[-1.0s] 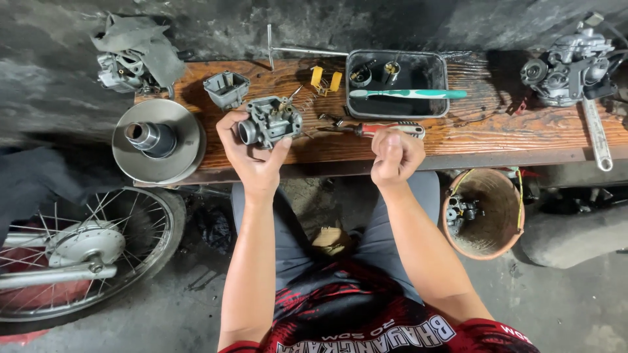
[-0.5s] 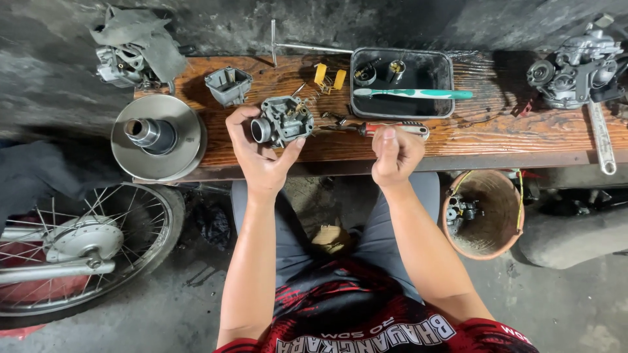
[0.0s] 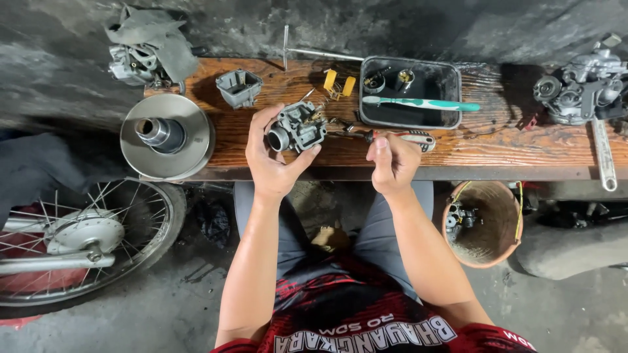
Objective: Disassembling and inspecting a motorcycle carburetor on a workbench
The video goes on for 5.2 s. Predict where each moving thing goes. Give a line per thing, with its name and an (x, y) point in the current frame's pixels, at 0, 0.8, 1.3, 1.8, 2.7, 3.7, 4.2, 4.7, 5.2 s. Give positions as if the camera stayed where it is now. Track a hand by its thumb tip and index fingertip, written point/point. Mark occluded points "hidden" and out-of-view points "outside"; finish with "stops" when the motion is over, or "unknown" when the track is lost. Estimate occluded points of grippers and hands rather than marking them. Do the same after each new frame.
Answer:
grey metal carburetor body: (297, 128) (268, 112) (272, 107) (258, 107) (257, 100) stops
small thin metal pin: (314, 138) (314, 138) (314, 138) (314, 138) hidden (354, 121) hidden hidden hidden
left hand: (325, 147)/(286, 109) (284, 130)/(248, 115) (286, 123)/(259, 109) (273, 122)/(246, 110) (330, 124)/(331, 123) (353, 129)/(357, 124) (339, 104)/(327, 77) (331, 87)/(335, 74) (352, 92)/(338, 73)
right hand: (382, 136)/(370, 163) (382, 134)/(366, 160) (379, 133)/(364, 160) (379, 131)/(364, 158) (382, 127)/(367, 155) (364, 122)/(358, 115) (367, 128)/(360, 124) (368, 131)/(366, 126) (373, 132)/(373, 126)

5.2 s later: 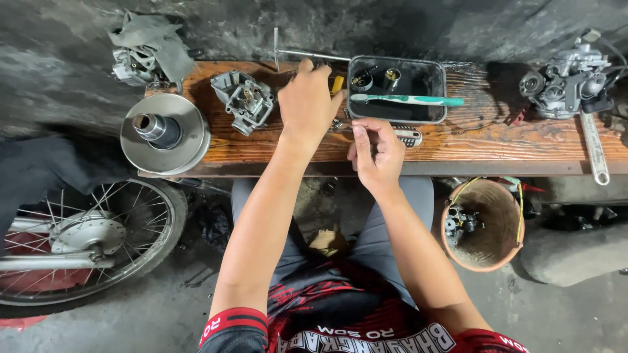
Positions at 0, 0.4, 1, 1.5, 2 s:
yellow carburetor float: (336, 83) (332, 68) (284, 98) (179, 107) (129, 98)
grey cloth rag: (156, 42) (156, 42) (156, 42) (156, 42) (122, 36)
left hand: (338, 94)/(324, 76) (339, 86)/(331, 74) (288, 117)/(284, 103) (191, 127)/(157, 99) (117, 112)/(123, 82)
right hand: (356, 130)/(357, 125) (358, 131)/(358, 129) (358, 107)/(349, 101) (175, 80)/(171, 75) (141, 39)/(134, 22)

